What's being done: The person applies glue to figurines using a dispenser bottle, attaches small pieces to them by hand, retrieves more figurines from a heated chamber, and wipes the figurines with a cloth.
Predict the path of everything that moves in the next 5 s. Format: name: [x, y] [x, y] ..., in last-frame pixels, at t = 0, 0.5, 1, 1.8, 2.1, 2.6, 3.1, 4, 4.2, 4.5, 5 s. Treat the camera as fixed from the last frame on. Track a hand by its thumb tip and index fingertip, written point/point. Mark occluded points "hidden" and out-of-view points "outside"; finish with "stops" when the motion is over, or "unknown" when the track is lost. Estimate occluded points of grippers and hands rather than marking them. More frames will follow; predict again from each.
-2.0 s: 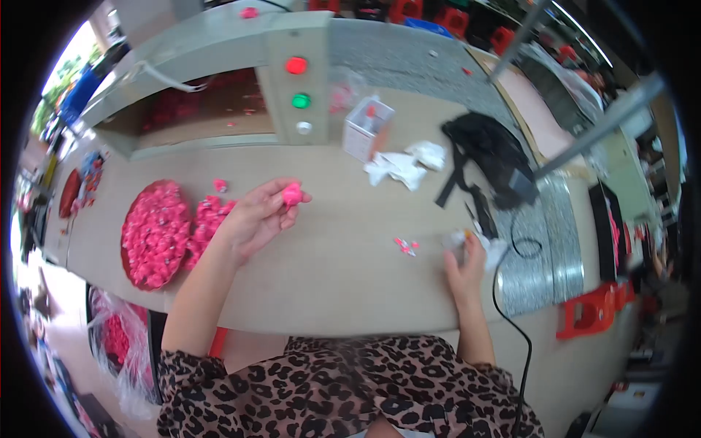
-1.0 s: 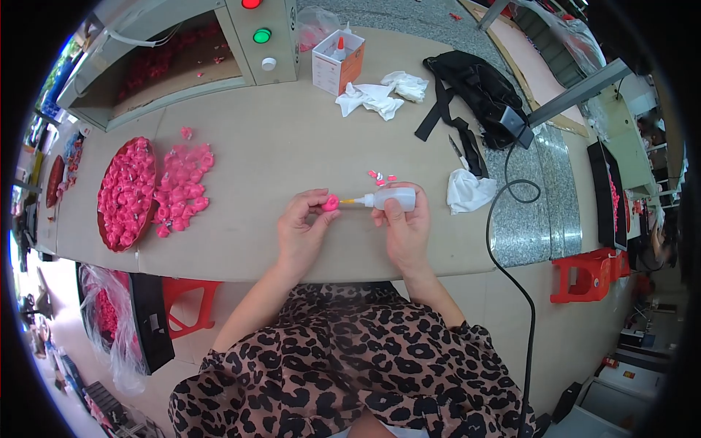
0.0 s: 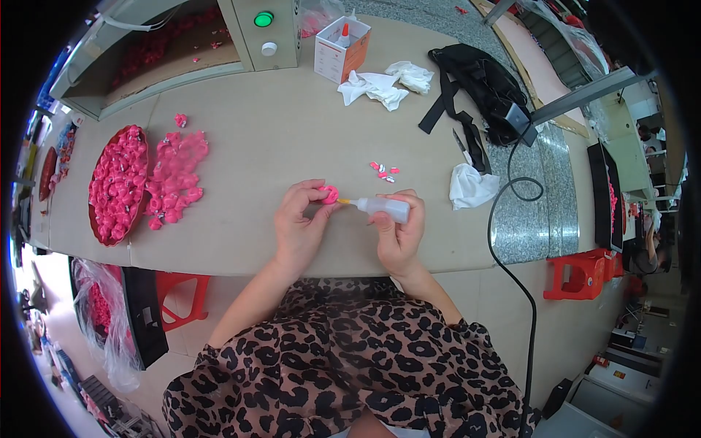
pink figurine: [329, 195] [329, 195] [330, 195] [334, 196] [337, 203] stops
glue bottle with yellow nozzle: [384, 209] [384, 209] [390, 204] [402, 186] [401, 186] [399, 193] [398, 194] [397, 198] stops
left hand: [329, 204]/[328, 193] [329, 204]/[326, 193] [333, 203]/[328, 194] [331, 200]/[341, 182] [334, 207]/[344, 194] [332, 210]/[342, 196] [332, 211]/[342, 197] [333, 214]/[341, 198] [333, 213]/[339, 197] [335, 212]/[337, 197] [337, 214]/[333, 196]
right hand: [377, 213]/[390, 198] [377, 214]/[391, 199] [383, 207]/[395, 195] [411, 181]/[407, 177] [405, 182]/[404, 177] [398, 193]/[401, 184] [394, 194]/[400, 184] [393, 199]/[402, 190] [392, 200]/[401, 191] stops

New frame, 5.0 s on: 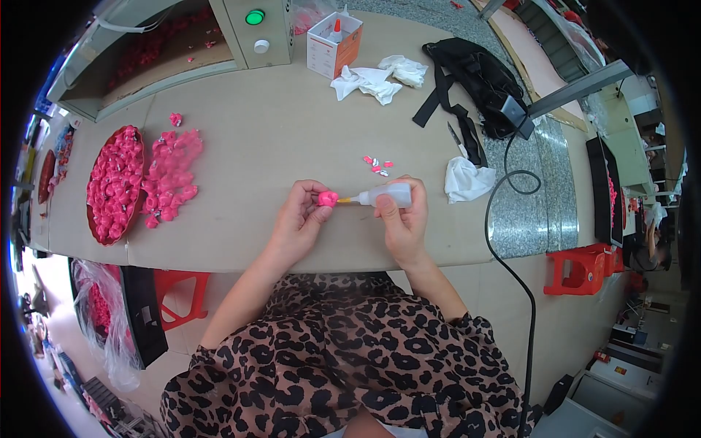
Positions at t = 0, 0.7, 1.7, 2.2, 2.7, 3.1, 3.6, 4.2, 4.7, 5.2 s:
glue bottle with yellow nozzle: [387, 196] [383, 197] [428, 172] [439, 174] stops
left hand: [329, 208]/[326, 190] [331, 213]/[320, 198] [333, 213]/[318, 202] [334, 211]/[326, 204] [333, 215]/[326, 196] [326, 202]/[330, 190] [327, 204]/[332, 196] [323, 204]/[326, 195] [334, 204]/[348, 197] [338, 207]/[344, 207]
right hand: [381, 197]/[391, 188] [379, 196]/[388, 190] [420, 172]/[430, 160] [439, 181]/[457, 170] [391, 165]/[390, 162] [353, 198]/[344, 199] [344, 202]/[338, 203] [340, 197]/[330, 206] [344, 196]/[336, 204] [343, 199]/[339, 209]

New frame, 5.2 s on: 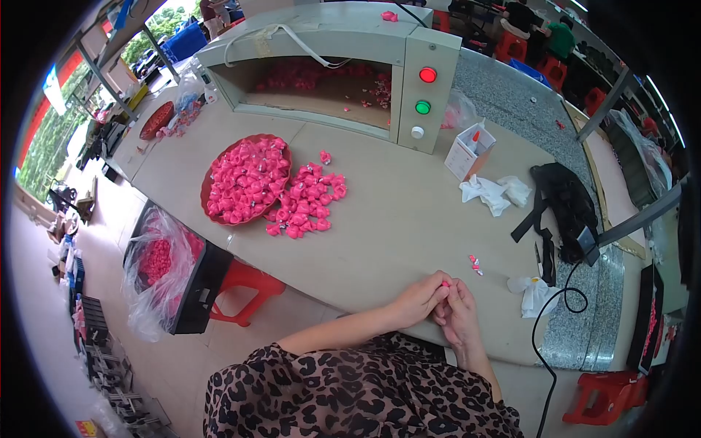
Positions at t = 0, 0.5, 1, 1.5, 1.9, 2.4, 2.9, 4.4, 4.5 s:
left hand: [448, 288]/[450, 289] [447, 286]/[450, 287] [445, 281]/[451, 285] [447, 283]/[450, 289] [450, 283]/[452, 290] [446, 278]/[451, 281] [434, 275]/[443, 282] [437, 297]/[442, 291] [436, 296]/[442, 291]

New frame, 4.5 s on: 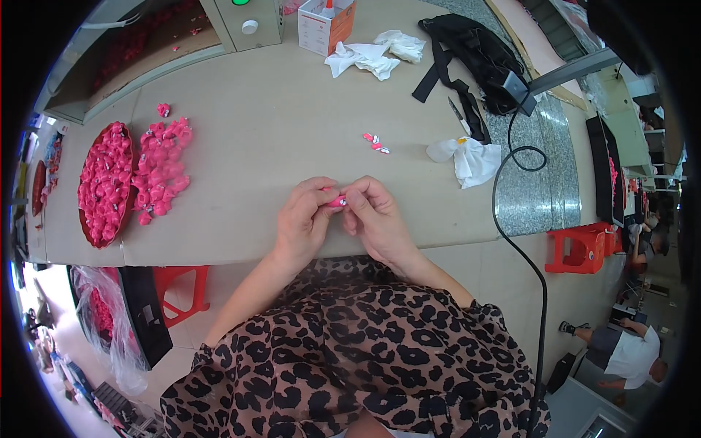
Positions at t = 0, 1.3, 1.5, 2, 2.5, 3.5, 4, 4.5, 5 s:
left hand: [332, 203]/[334, 195] [346, 210]/[340, 189] [348, 211]/[344, 188] [347, 216]/[351, 192] [198, 150]/[196, 138] [190, 27]/[181, 30] [214, 43]/[201, 28] [202, 8]/[197, 10] outside
right hand: [354, 191]/[347, 198] [358, 190]/[355, 198] [356, 193]/[357, 200] [355, 198]/[353, 203] [378, 180]/[374, 181] [369, 179]/[370, 175] [372, 179]/[374, 177] [372, 175]/[369, 175] [382, 181]/[377, 180]

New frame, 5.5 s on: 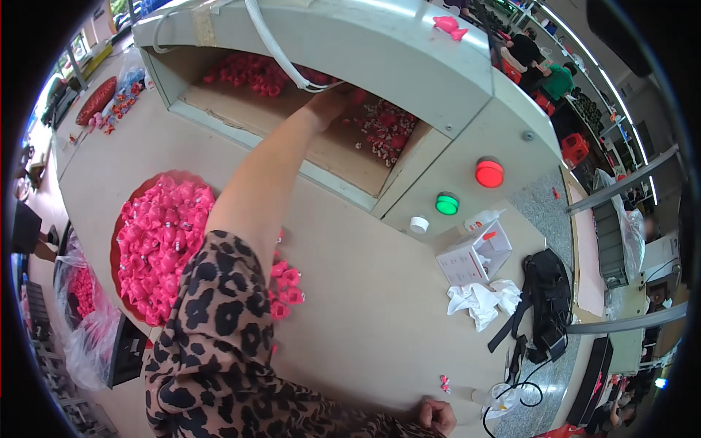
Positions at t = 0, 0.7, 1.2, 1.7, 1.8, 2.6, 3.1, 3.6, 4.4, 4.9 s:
glue bottle with yellow nozzle: [482, 397] [482, 397] [482, 397] [482, 397] [482, 397] [487, 395] [478, 415] [457, 414] [445, 422] [444, 422]
pink figurine: [357, 96] [425, 426] [424, 431] [408, 427] [404, 424] [397, 421] [399, 421] [397, 413] stops
left hand: [359, 94]/[364, 90] [426, 425]/[431, 419] outside/[435, 421] [408, 433]/[421, 422] [405, 430]/[415, 419] [400, 427]/[407, 416] [401, 428]/[408, 415] [401, 419]/[407, 409] [398, 415]/[405, 403] [398, 416]/[404, 403]
right hand: [420, 407]/[423, 403] [446, 426]/[435, 427] [433, 433]/[426, 435] [437, 433]/[430, 430] [460, 426]/[460, 421] [484, 403]/[497, 394] [483, 423]/[485, 408] [470, 421]/[463, 410] [448, 429]/[450, 418] unknown

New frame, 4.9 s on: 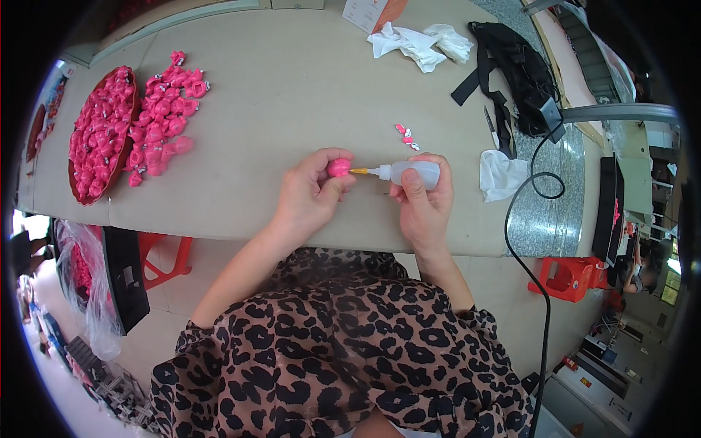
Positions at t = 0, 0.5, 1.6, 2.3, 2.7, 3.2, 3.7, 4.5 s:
glue bottle with yellow nozzle: [413, 173] [411, 174] [412, 177] [413, 178] [415, 176] [407, 186] [377, 208] [478, 159]

